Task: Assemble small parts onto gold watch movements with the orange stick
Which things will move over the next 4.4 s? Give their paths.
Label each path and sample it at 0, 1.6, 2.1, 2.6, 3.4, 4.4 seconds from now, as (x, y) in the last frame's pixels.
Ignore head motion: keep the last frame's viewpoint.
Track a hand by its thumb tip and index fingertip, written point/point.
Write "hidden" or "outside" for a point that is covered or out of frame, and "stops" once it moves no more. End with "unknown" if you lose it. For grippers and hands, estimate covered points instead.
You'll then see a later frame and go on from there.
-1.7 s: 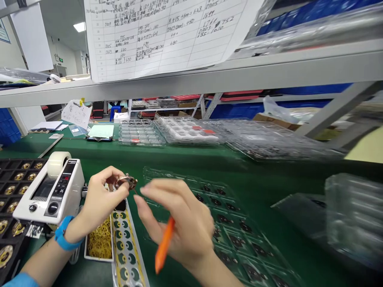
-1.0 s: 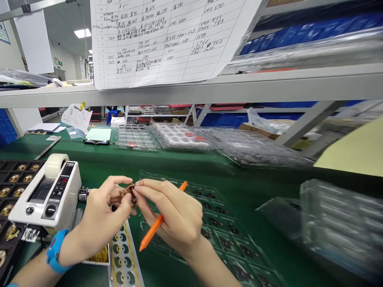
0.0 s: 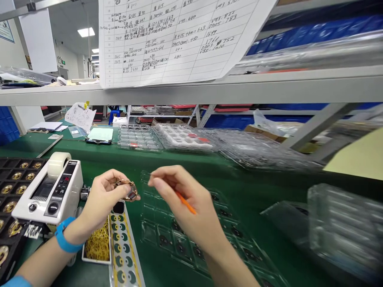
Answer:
orange stick: (184, 203) hidden hidden (178, 189) stops
gold watch movement: (126, 189) hidden hidden (141, 179) (140, 188) (139, 187)
piece of clear tape: hidden hidden (35, 235) (69, 216) (138, 188) (138, 186)
left hand: (135, 187)/(128, 186) (106, 236)/(106, 224) (32, 229)/(36, 246) (72, 214)/(66, 233) (133, 185)/(127, 202) (119, 177)/(120, 180)

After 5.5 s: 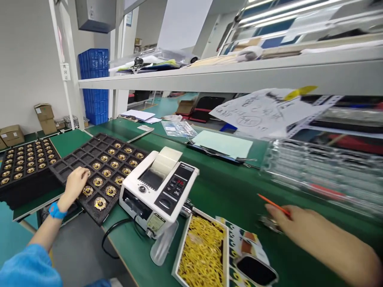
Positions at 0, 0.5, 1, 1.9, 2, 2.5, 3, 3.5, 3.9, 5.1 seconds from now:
gold watch movement: (86, 173) (85, 169) outside hidden hidden hidden outside outside hidden (379, 205)
left hand: (91, 172)/(91, 172) (94, 159)/(92, 155) unknown

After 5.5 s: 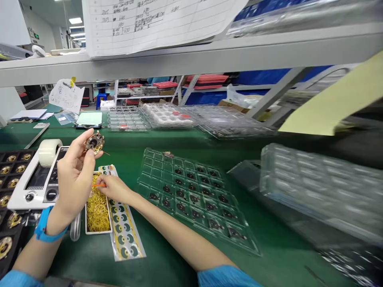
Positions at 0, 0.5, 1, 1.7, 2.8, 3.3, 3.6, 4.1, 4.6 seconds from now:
orange stick: (101, 186) (108, 183) (179, 211) (226, 283) (177, 245) (184, 192) (177, 168) (173, 170) (167, 181)
gold watch movement: (94, 143) (88, 143) (111, 157) (90, 218) (110, 237) (122, 182) (124, 165) (131, 166) (129, 167)
clear plastic tray of dark round parts: (189, 194) (189, 194) (193, 186) (217, 225) (196, 218) (203, 207) stops
small dark round part: hidden hidden hidden (203, 245) (162, 232) (139, 178) (131, 165) (132, 167) (129, 169)
left hand: (91, 150)/(93, 131) (87, 147)/(89, 129) (116, 156)/(113, 146) (94, 217)/(90, 203) (113, 234)/(112, 221) (126, 183)/(127, 169) (126, 170)/(121, 147) (131, 175)/(132, 154) (132, 174)/(133, 158)
right hand: (94, 188)/(96, 186) (105, 185)/(102, 177) (174, 205)/(177, 206) (208, 261)/(200, 258) (166, 232)/(163, 238) (146, 175)/(141, 185) (139, 162)/(134, 173) (139, 162)/(137, 170) (136, 164)/(134, 170)

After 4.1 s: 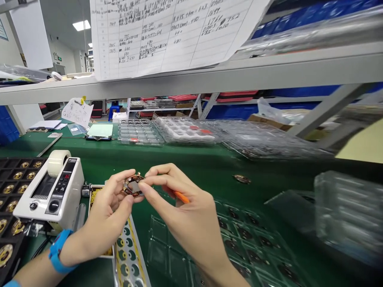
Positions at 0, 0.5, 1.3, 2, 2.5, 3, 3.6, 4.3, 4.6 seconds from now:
orange stick: (180, 196) (172, 207) (167, 200) (173, 234) (153, 233) (166, 229) (163, 227) (160, 221) (160, 220)
gold watch movement: (134, 185) (132, 185) (130, 188) (131, 208) (127, 192) stops
left hand: (134, 194)/(136, 173) (135, 194)/(136, 177) (135, 186)/(130, 179) (121, 208)/(136, 220) (126, 192)/(137, 188) (135, 195)/(134, 185) (130, 196)/(136, 187) (130, 196)/(135, 186) (131, 194)/(133, 186)
right hand: (142, 181)/(140, 190) (140, 183)/(137, 189) (135, 182)/(134, 185) (146, 212)/(138, 221) (137, 203)/(119, 209) (138, 191)/(130, 192) (137, 195)/(132, 194) (136, 190)/(132, 191) (137, 188)/(133, 190)

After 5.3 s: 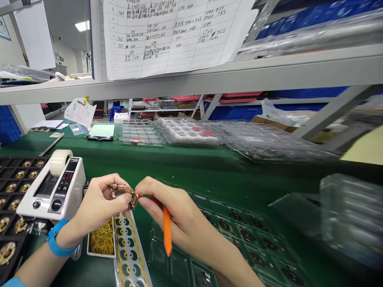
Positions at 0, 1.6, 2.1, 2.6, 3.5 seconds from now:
orange stick: (167, 227) hidden (179, 191) (179, 188) (178, 191)
gold watch movement: (124, 195) hidden (139, 173) (134, 188) (136, 189)
piece of clear tape: hidden (39, 232) (77, 216) (136, 192) (136, 192)
left hand: (137, 199)/(128, 196) (32, 228)/(45, 238) (60, 213)/(60, 229) (131, 185)/(122, 202) (130, 181)/(121, 198)

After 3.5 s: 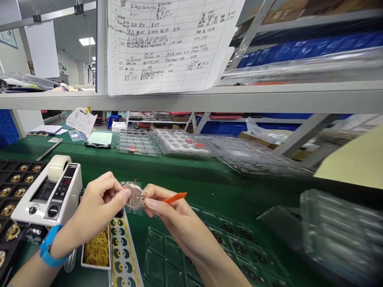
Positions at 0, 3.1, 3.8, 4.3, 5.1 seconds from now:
orange stick: (172, 199) (226, 242) (163, 231) (172, 231) (267, 235)
gold watch movement: (133, 196) (163, 181) stops
gold watch movement: hidden (128, 180) (121, 175) (132, 183) (136, 194)
left hand: (128, 188)/(119, 204) (125, 179)/(130, 161) (119, 172)/(121, 158) (134, 181)/(133, 169) (142, 202)/(144, 180)
right hand: (140, 196)/(149, 213) (184, 216)/(170, 223) (153, 215)/(131, 214) (151, 205)/(138, 201) (215, 204)/(187, 209)

